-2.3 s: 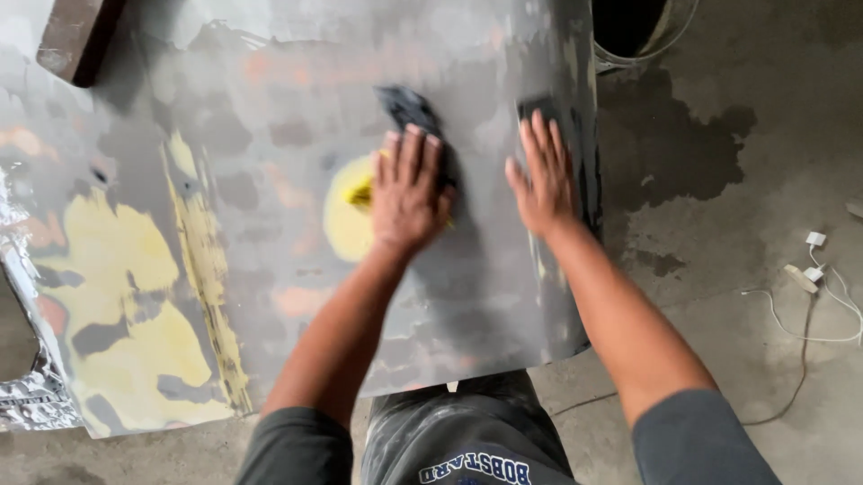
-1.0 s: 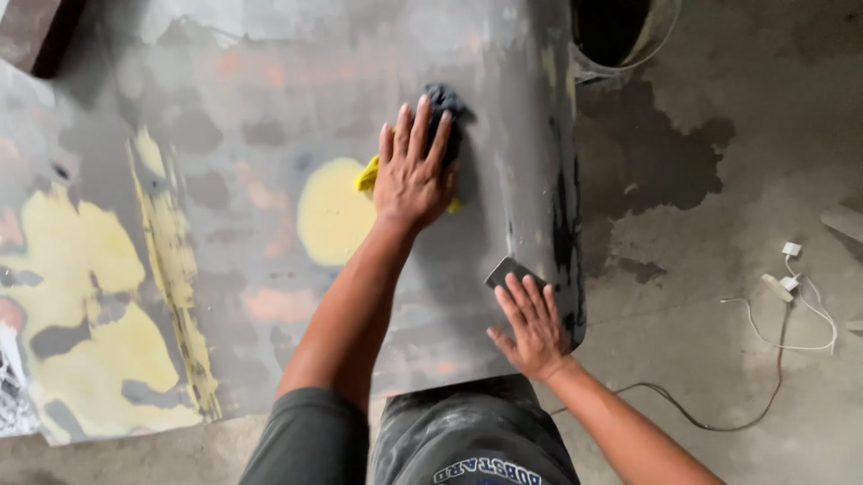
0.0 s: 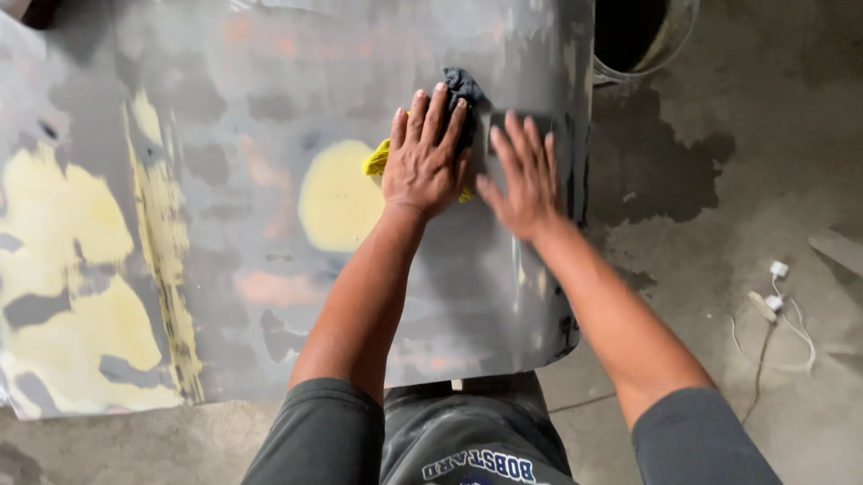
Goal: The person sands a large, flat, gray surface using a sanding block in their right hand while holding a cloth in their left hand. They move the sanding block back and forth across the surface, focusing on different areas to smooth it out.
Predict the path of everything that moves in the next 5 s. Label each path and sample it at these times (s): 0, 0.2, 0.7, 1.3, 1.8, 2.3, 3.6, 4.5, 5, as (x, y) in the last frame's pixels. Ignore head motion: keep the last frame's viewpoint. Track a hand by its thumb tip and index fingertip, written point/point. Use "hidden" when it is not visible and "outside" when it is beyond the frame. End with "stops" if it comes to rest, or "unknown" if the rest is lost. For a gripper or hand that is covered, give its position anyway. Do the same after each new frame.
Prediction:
black sanding block: (522, 135) (501, 100) (500, 170) (509, 245) (513, 145) (525, 73) (523, 163) (516, 57) (522, 171)
dark gray and yellow cloth: (434, 137) (414, 135) stops
left hand: (466, 154)/(460, 101) (449, 148)/(439, 96) (442, 146)/(425, 96) stops
right hand: (481, 182)/(497, 132) (460, 155)/(476, 100) (464, 218)/(469, 167) (480, 293)/(486, 245) (470, 205)/(487, 143) (479, 134)/(503, 72) (487, 214)/(501, 157) (475, 116)/(495, 50) (487, 219)/(501, 165)

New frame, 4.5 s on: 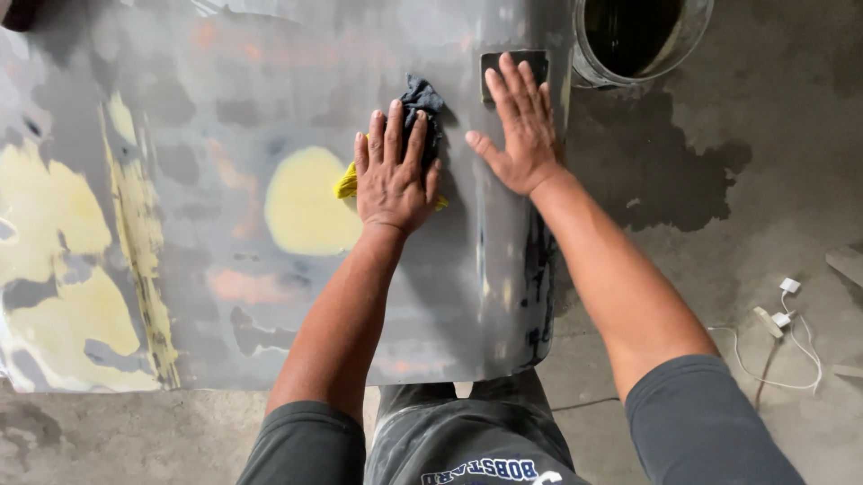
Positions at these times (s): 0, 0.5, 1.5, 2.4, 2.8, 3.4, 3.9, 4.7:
black sanding block: (514, 77) (516, 191) (537, 292) (547, 311) (540, 300) (504, 280) (519, 111) (505, 181)
dark gray and yellow cloth: (405, 145) (404, 148) (524, 164) (506, 232) (432, 167) (400, 106) (398, 105) (405, 127)
left hand: (436, 164)/(420, 112) (436, 166)/(421, 115) (563, 205)/(568, 172) (535, 275)/(546, 242) (444, 187)/(449, 143) (428, 127)/(406, 75) (433, 132)/(407, 76) (444, 155)/(423, 103)
right hand: (470, 135)/(492, 68) (479, 237)/(495, 184) (507, 328)/(533, 290) (515, 337)/(542, 305) (504, 334)/(531, 295) (474, 327)/(489, 277) (469, 163)/(502, 105) (464, 231)/(480, 174)

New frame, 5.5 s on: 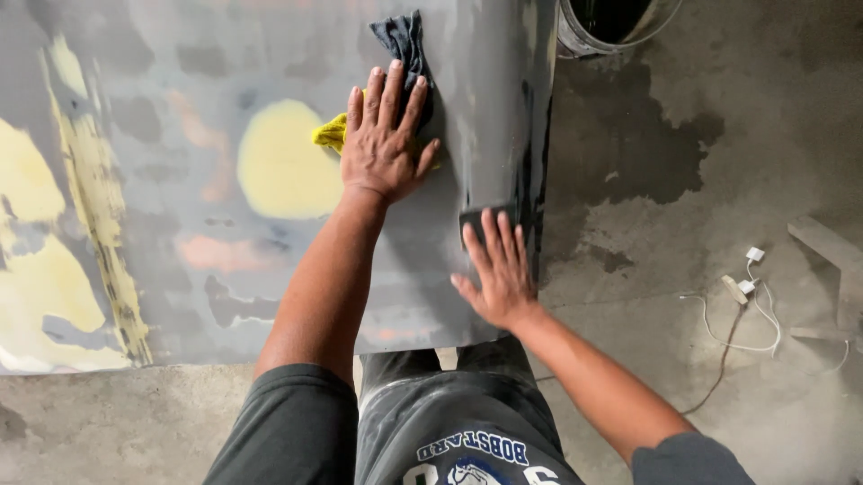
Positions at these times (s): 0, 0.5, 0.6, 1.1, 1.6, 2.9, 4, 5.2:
black sanding block: (491, 228) (489, 104) (482, 180) (488, 65) (493, 246) (481, 258) (539, 278) (469, 259)
dark gray and yellow cloth: (387, 92) (385, 94) (389, 95) (388, 97) (389, 93) (388, 94) (509, 202) (381, 258)
left hand: (435, 144)/(420, 79) (435, 142)/(417, 78) (432, 141)/(417, 77) (436, 139)/(422, 75) (435, 142)/(422, 78) (435, 145)/(421, 80) (526, 246)/(541, 213) (396, 294)/(393, 262)
right hand: (456, 279)/(469, 227) (440, 163)/(461, 101) (443, 237)/(455, 180) (444, 120)/(458, 64) (460, 287)/(471, 240) (455, 299)/(463, 251) (504, 299)/(530, 266) (468, 307)/(452, 268)

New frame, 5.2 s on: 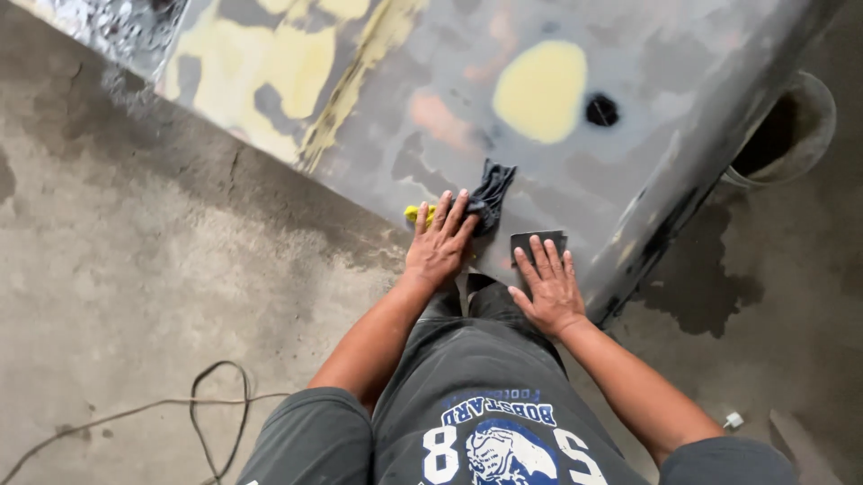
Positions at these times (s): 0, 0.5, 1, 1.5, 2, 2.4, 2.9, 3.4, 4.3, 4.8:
black sanding block: (538, 249) (484, 186) (388, 97) outside outside (298, 37) (331, 15) outside (330, 9) (323, 50)
dark gray and yellow cloth: (468, 205) (409, 158) (286, 70) (274, 70) (257, 70) (251, 81) (279, 93) (280, 102) (281, 109) (282, 118)
left hand: (461, 242)/(476, 213) (407, 190)/(415, 163) (298, 97)/(284, 65) (290, 99)/(278, 66) (270, 89)/(249, 58) (264, 97)/(242, 59) (268, 122)/(273, 81) (274, 131)/(278, 91) (273, 137)/(277, 99) (265, 138)/(274, 103)
right hand: (511, 290)/(518, 249) (451, 233)/(465, 183) (347, 147)/(368, 95) (340, 12)/outside outside (287, 90)/(280, 45) (296, 59)/(316, 17) outside (286, 38)/(319, 1) (291, 88)/(304, 54)

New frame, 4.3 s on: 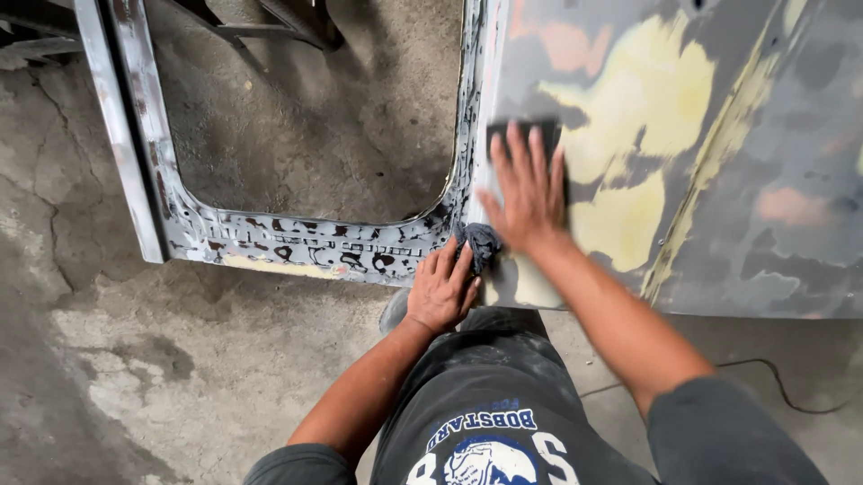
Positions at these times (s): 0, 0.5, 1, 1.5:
black sanding block: (523, 141) (515, 182) (505, 254) hidden
dark gray and yellow cloth: (475, 251) (482, 261) (410, 280) (385, 278)
left hand: (478, 282)/(468, 244) (471, 287)/(469, 250) (397, 279)/(402, 261) (369, 279)/(375, 258)
right hand: (479, 188)/(500, 135) (492, 232)/(492, 191) (493, 321)/(478, 269) (499, 295)/(500, 286)

